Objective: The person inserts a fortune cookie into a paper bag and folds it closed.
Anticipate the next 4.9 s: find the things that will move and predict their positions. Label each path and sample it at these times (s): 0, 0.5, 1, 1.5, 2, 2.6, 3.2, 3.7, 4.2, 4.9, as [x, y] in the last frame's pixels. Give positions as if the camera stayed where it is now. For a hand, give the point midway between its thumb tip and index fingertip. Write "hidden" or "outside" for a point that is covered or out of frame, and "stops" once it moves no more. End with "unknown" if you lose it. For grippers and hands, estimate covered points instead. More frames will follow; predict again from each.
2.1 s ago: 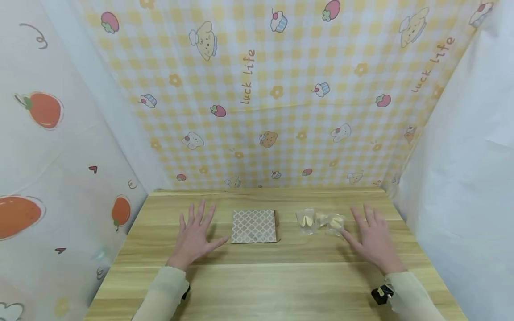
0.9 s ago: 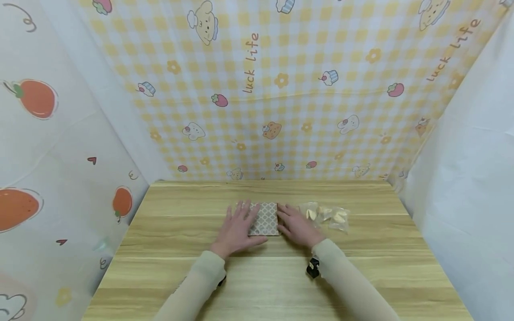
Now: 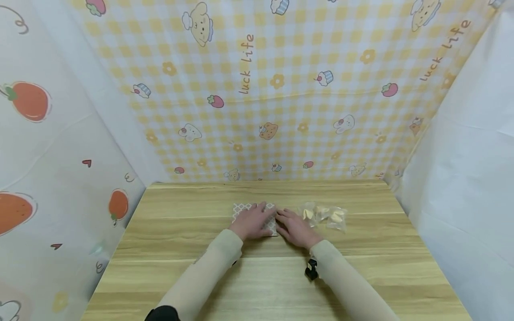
wrapped fortune cookie: [308, 213] [308, 213] [308, 213] [308, 213] [308, 213] [308, 213] [308, 213] [308, 213] [303, 213] [289, 215]
left hand: [272, 222] [271, 227] [270, 228] [269, 229] [267, 229] [267, 224] [257, 222] stops
right hand: [272, 223] [272, 224] [270, 226] [270, 226] [271, 229] [272, 226] [284, 214] [301, 217] [301, 215] [287, 219]

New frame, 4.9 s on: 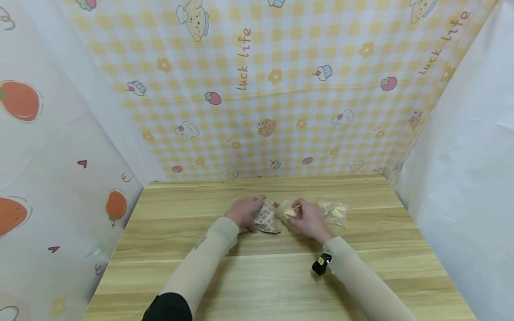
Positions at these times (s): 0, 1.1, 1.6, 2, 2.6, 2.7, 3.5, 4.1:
wrapped fortune cookie: [289, 212] [278, 215] hidden hidden hidden hidden hidden hidden
right hand: [288, 216] [273, 216] [272, 214] [272, 214] [266, 220] [267, 221] [266, 226] [264, 225]

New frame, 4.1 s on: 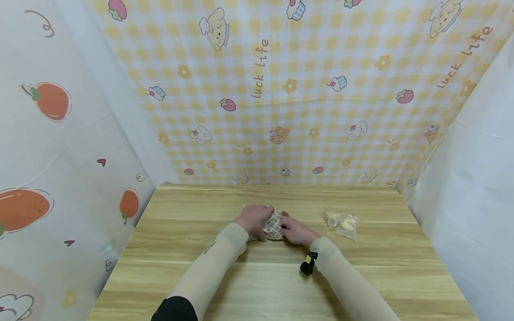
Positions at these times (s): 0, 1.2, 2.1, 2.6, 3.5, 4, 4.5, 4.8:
wrapped fortune cookie: [333, 218] [333, 218] [333, 218] [331, 219] [327, 221] [313, 214] [293, 220] [287, 221]
right hand: [272, 232] [269, 230] [291, 224] [325, 213] [324, 219] [312, 216] [290, 221] [284, 224]

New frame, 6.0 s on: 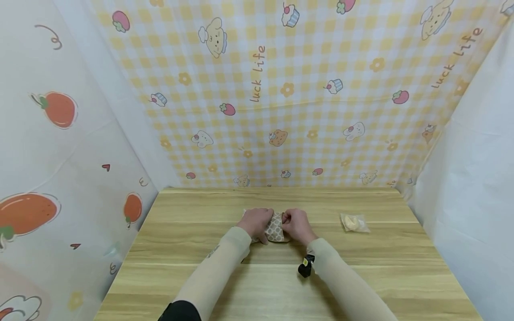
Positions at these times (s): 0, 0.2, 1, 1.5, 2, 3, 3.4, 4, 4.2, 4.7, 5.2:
right hand: [281, 226] [281, 226] [276, 229] [272, 229] [270, 231] [269, 234] [269, 235] [270, 234] [272, 231] [294, 223] [322, 217]

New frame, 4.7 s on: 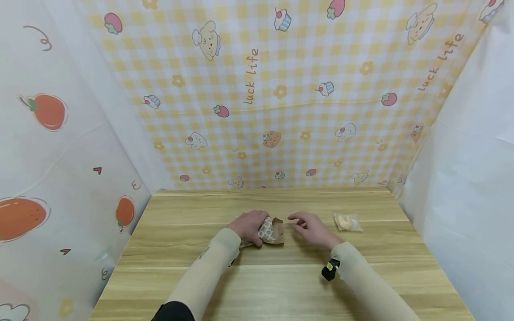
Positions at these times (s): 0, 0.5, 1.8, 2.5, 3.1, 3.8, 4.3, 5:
wrapped fortune cookie: [347, 222] [347, 222] [338, 221] [325, 220] [308, 220] [284, 224] stops
right hand: [288, 224] [316, 217] [337, 221] [323, 221] [307, 222] [284, 226] [279, 230] [275, 230]

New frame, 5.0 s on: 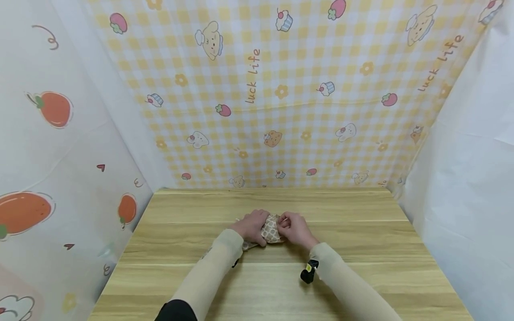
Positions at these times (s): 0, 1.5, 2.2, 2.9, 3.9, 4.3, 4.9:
patterned paper bag: [263, 230] [263, 231] [264, 231] [263, 231] [264, 229] [269, 228] [272, 226]
left hand: [265, 233] [268, 236] [268, 237] [271, 237] [271, 216] [271, 211] [270, 211]
right hand: [275, 228] [268, 234] [270, 238] [271, 236] [282, 219] [279, 219] [278, 216]

